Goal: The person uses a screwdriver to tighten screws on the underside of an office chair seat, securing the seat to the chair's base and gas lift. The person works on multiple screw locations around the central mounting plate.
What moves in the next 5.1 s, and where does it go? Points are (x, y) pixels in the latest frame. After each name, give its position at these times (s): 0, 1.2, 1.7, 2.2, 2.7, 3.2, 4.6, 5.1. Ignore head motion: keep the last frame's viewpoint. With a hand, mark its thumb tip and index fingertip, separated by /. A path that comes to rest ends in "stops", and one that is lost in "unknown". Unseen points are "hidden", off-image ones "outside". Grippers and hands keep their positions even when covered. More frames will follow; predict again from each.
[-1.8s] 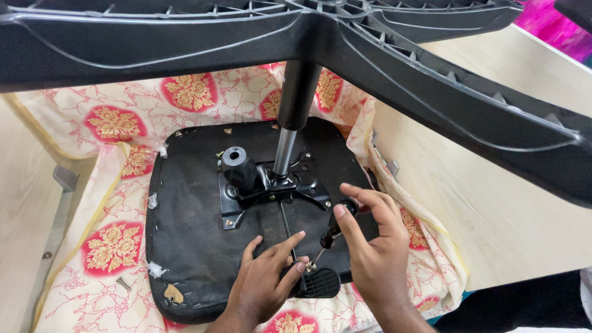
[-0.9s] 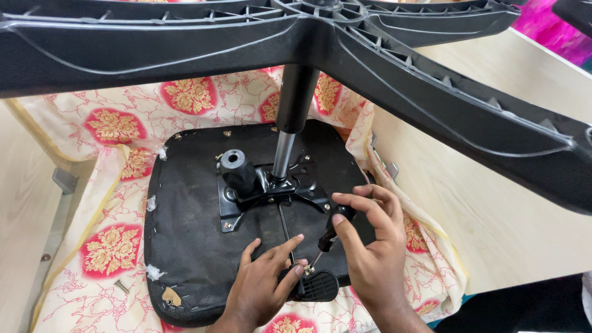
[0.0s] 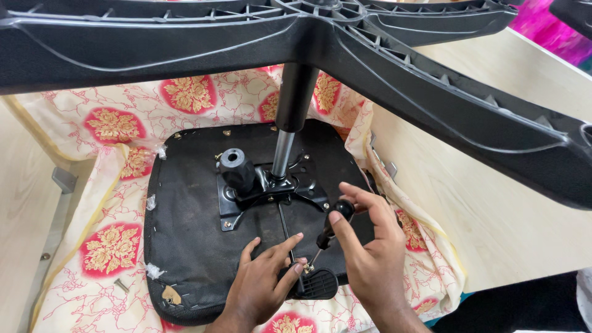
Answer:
right hand: (336, 217)/(342, 194) (337, 220)/(338, 190) (339, 215)/(337, 182) (332, 210)/(330, 184) (321, 210)/(329, 183) (344, 205)/(346, 174) (333, 217)/(341, 187) (352, 214)/(350, 176)

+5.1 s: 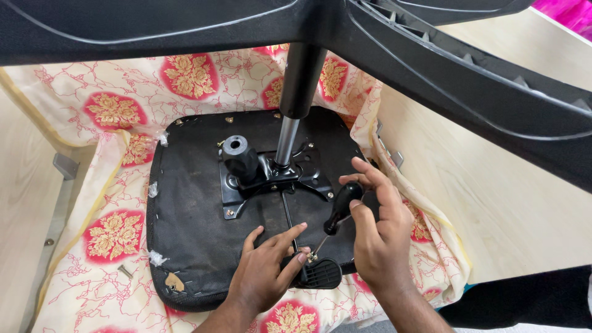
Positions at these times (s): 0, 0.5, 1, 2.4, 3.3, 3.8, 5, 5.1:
left hand: (306, 253)/(302, 223) (305, 252)/(303, 221) (305, 251)/(301, 222) (304, 253)/(303, 221) (304, 254)/(302, 221) (305, 254)/(303, 221) (312, 260)/(314, 241) (313, 260)/(317, 248)
right hand: (357, 203)/(355, 164) (341, 200)/(344, 179) (349, 199)/(355, 167) (339, 195)/(344, 176) (356, 193)/(347, 174) (343, 193)/(347, 174) (337, 200)/(342, 180) (344, 202)/(341, 181)

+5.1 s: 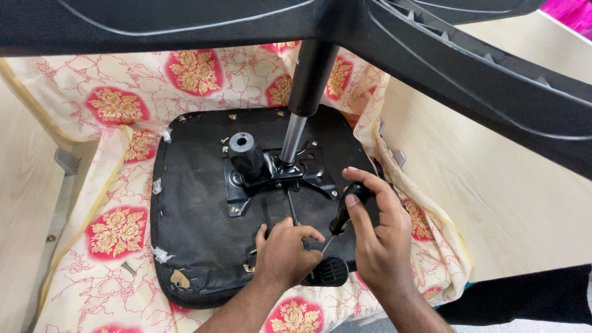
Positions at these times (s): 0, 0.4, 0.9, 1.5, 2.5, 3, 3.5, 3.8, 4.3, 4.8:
black-handled screwdriver: (340, 219) (341, 215) (345, 197) (322, 177) (244, 182) (240, 181) (230, 180) (229, 176) (256, 176) (255, 178)
small metal screw: hidden (321, 253) (323, 237) (274, 216) (235, 206) (236, 206) (235, 206) (236, 207) (240, 208) (241, 208)
left hand: (317, 256)/(321, 245) (314, 257)/(320, 254) (326, 245)/(320, 232) (277, 218)/(272, 217) (237, 213)/(233, 209) stops
right hand: (352, 199)/(349, 178) (351, 194)/(347, 172) (359, 173)/(359, 151) (351, 151)/(358, 130) (243, 168)/(249, 147) (238, 167)/(243, 149) (224, 173)/(225, 155) (223, 178)/(221, 154) (264, 157)/(259, 141) (248, 179)/(253, 151)

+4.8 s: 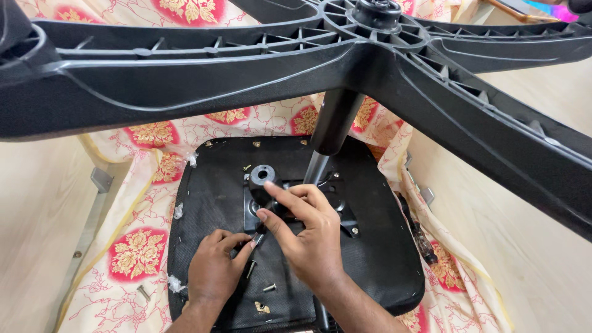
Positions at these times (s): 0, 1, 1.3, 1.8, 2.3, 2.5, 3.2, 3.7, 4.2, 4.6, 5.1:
black-handled screwdriver: (269, 216) (265, 217) (261, 214) (253, 212) (249, 211) (248, 207) (251, 211) (249, 206) (249, 201) (247, 195) (250, 201)
right hand: (262, 216)/(269, 188) (267, 202)/(274, 179) (264, 198)/(263, 169) (254, 200)/(260, 172) (252, 199)/(253, 178) (237, 204)/(244, 187) (256, 195)/(252, 176) (241, 199)/(248, 179) (242, 193)/(245, 172) (231, 192)/(234, 171) (241, 194)/(243, 172)

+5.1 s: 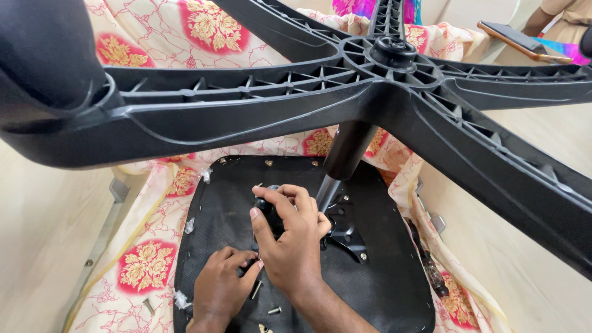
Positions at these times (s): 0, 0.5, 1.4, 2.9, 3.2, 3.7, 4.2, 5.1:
black-handled screwdriver: (262, 223) (263, 220) (267, 221) (273, 234) (268, 234) (261, 235) stops
right hand: (253, 216)/(256, 193) (252, 208)/(258, 192) (260, 209)/(259, 190) (271, 216)/(272, 198) (265, 224)/(271, 201) (260, 220)/(256, 201) (253, 220)/(258, 200) (262, 210)/(255, 191)

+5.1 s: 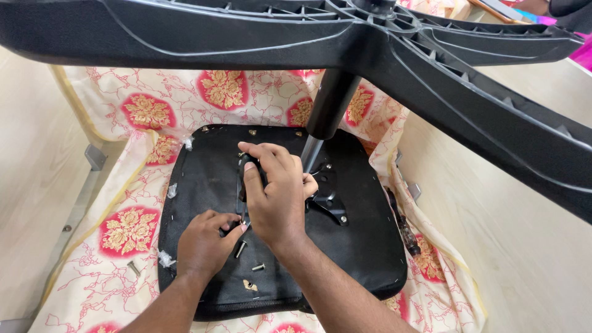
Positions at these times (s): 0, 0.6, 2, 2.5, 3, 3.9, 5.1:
black-handled screwdriver: (246, 186) (249, 183) (250, 180) (252, 179) (250, 176) (251, 175) (247, 172)
right hand: (247, 164)/(240, 146) (247, 163)/(242, 144) (244, 163)/(240, 144) (241, 168)/(240, 152) (242, 162)/(247, 136) (237, 161)/(240, 149) (229, 165)/(233, 146)

